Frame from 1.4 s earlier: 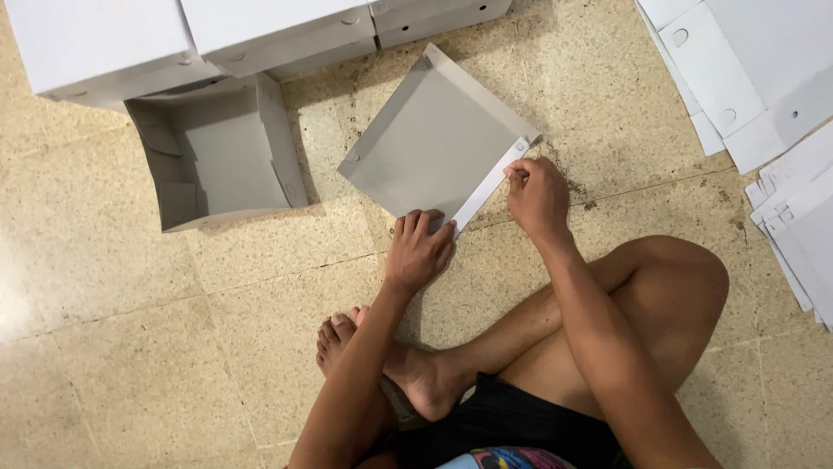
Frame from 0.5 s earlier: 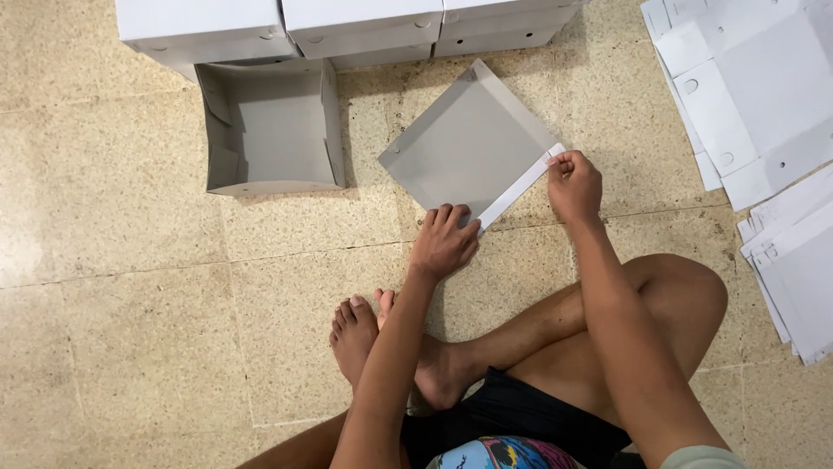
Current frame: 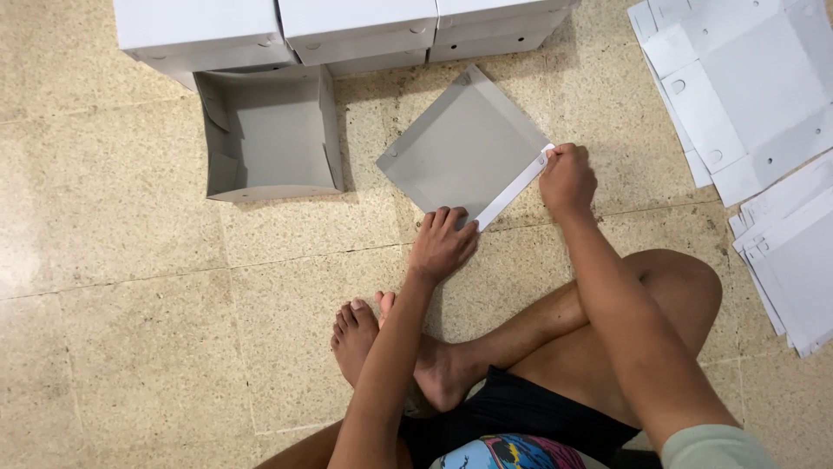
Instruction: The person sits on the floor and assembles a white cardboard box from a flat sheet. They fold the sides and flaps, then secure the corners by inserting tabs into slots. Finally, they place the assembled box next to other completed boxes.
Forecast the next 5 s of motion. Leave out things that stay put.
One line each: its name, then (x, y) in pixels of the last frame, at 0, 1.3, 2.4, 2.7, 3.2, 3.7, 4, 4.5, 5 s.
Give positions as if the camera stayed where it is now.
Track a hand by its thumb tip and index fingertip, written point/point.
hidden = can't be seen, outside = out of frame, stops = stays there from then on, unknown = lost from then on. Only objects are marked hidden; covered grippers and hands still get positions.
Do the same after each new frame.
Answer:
left hand: (475, 236)/(468, 229) (464, 196)/(459, 164) (469, 227)/(483, 192) (447, 273)/(438, 224) (439, 259)/(432, 231) (428, 229)/(432, 211) (436, 230)/(433, 227) (460, 231)/(462, 213) (462, 232)/(457, 222)
right hand: (551, 156)/(554, 159) (557, 213)/(557, 199) (558, 194)/(551, 163) (551, 212)/(541, 182) (546, 188)/(547, 176) (552, 207)/(545, 187) (540, 213)/(545, 189) (532, 183)/(547, 168) (529, 184)/(541, 163)

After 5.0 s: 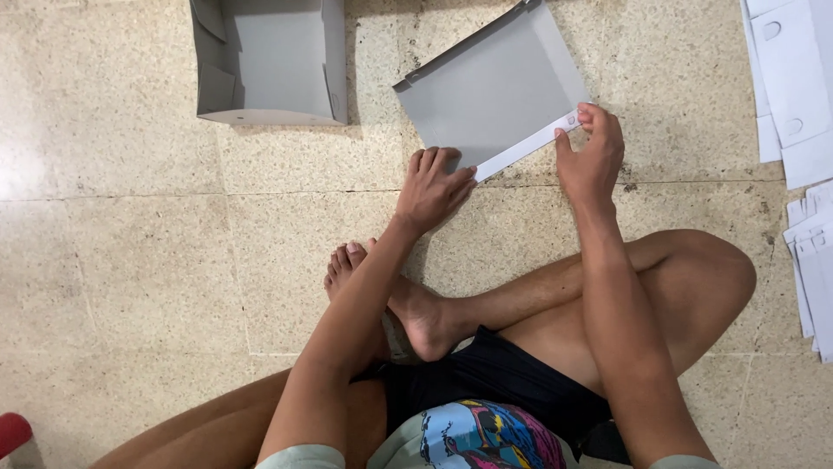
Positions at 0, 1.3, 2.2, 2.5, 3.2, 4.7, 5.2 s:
shallow white cardboard box lid with grey interior: (495, 96) (497, 94) (487, 90) (489, 86) (488, 85) (507, 111) (501, 101)
left hand: (474, 183)/(470, 171) (477, 188)/(465, 163) (430, 165)/(434, 157) (432, 161)/(425, 141) (430, 163)/(437, 150) (541, 194)/(544, 185) (530, 186)/(536, 180)
right hand: (558, 135)/(577, 111) (595, 123)/(610, 108) (557, 145)/(567, 120) (559, 142)/(568, 120) (546, 146)/(553, 125) (555, 179)/(546, 191) (546, 178)/(535, 189)

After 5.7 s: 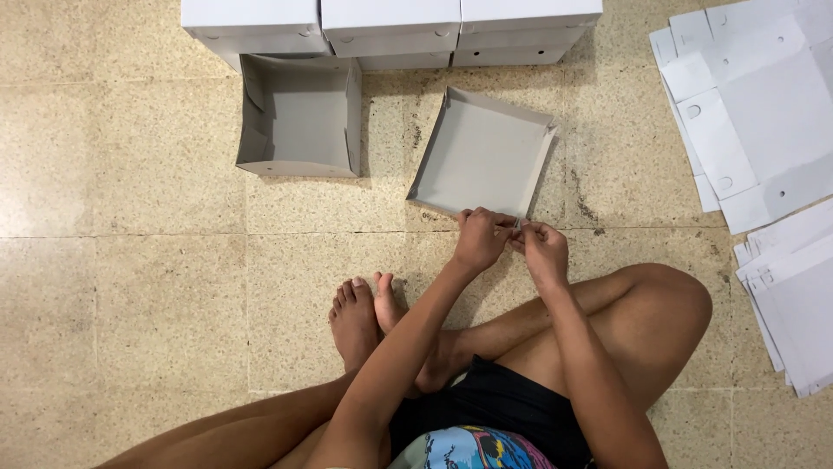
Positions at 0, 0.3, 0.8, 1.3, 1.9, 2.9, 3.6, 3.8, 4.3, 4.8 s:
shallow white cardboard box lid with grey interior: (482, 159) (482, 160) (480, 162) (481, 161) (482, 161) (475, 161) (473, 160) (474, 161) (480, 158) (516, 170)
left hand: (512, 229)/(514, 220) (511, 230)/(514, 224) (508, 230)/(514, 222) (511, 228)/(514, 217) (512, 227)/(514, 221) (502, 222)/(510, 217) (502, 220)/(507, 216) (500, 221)/(507, 216) (506, 219)/(512, 224) (524, 245)/(518, 248)
right hand: (524, 222)/(516, 228) (521, 228)/(514, 229) (522, 226)/(513, 228) (524, 223)/(516, 224) (526, 220)/(519, 224) (513, 227)/(516, 223) (511, 235)/(508, 223) (507, 235)/(509, 224) (511, 228)/(524, 207) (558, 211)/(559, 192)

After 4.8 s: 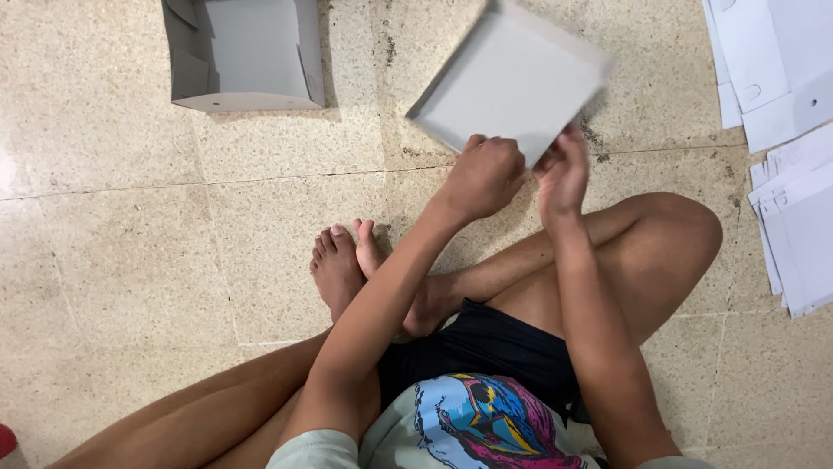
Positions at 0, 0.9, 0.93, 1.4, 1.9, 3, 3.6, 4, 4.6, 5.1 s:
shallow white cardboard box lid with grey interior: (510, 89) (491, 76) (489, 76) (485, 75) (462, 89) (448, 101) (451, 104) (439, 109) (432, 110) (432, 112)
left hand: (519, 179)/(512, 183) (442, 140)/(418, 113) (440, 140)/(417, 113) (490, 129)/(475, 84) (536, 133)/(526, 117) (529, 128)/(534, 121) (525, 129)/(534, 126) (523, 137)/(525, 130) (515, 144)/(514, 137) (508, 141)/(515, 136)
right hand: (559, 136)/(560, 113) (537, 134)/(559, 110) (535, 135)/(556, 111) (535, 133)/(555, 108) (539, 137)/(545, 123) (537, 139)/(541, 130) (536, 137)/(533, 136) (522, 142)/(524, 139) (519, 146)/(526, 125) (510, 152)/(520, 124)

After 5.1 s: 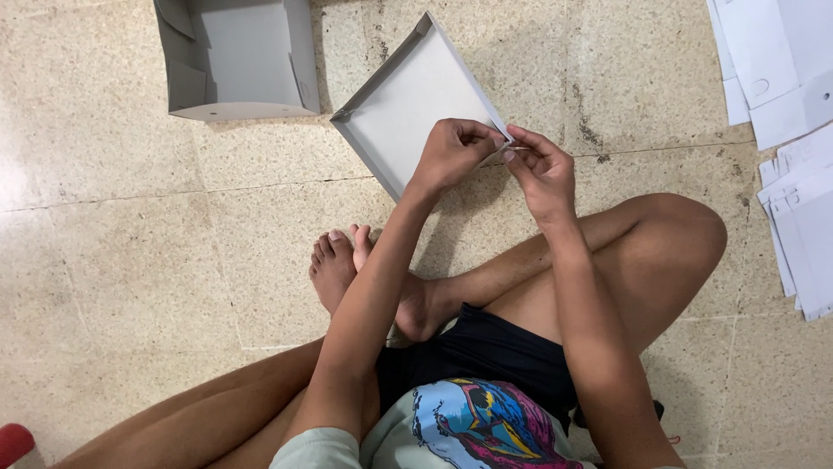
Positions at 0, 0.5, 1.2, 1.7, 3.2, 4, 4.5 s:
shallow white cardboard box lid with grey interior: (420, 117) (440, 121) (502, 99) (487, 77) (486, 57) (483, 58) (474, 60)
left hand: (497, 145)/(505, 139) (521, 153)/(527, 134) (456, 169)/(466, 168) (463, 161)/(488, 137) (514, 148)/(516, 144) (507, 147)/(513, 140) (504, 139)/(506, 138)
right hand: (501, 155)/(510, 126) (526, 141)/(534, 118) (586, 128)/(596, 107) (530, 136)/(551, 118) (527, 141)/(527, 146) (525, 139)/(524, 148) (515, 145)/(512, 143)

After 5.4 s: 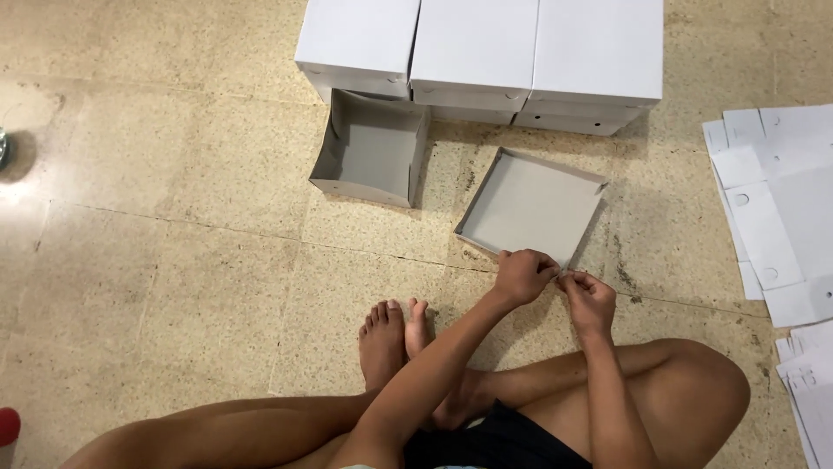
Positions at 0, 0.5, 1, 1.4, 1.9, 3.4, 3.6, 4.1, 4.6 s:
shallow white cardboard box lid with grey interior: (531, 212) (521, 209) (538, 203) (555, 202) (598, 219) (555, 212) (541, 210) (511, 255) (504, 248)
left hand: (554, 269)/(555, 271) (543, 267)/(546, 267) (564, 260)/(571, 256) (577, 268)/(583, 263) (536, 249)/(542, 243) (579, 270)/(589, 257) (577, 259)/(582, 252) (574, 260)/(584, 251) (570, 255)/(576, 248)
right hand: (565, 276)/(557, 277) (553, 277)/(553, 269) (568, 269)/(576, 253) (580, 269)/(584, 257) (634, 262)/(682, 272) (593, 262)/(620, 245) (582, 262)/(590, 251) (579, 260)/(579, 241) (574, 266)/(576, 260)

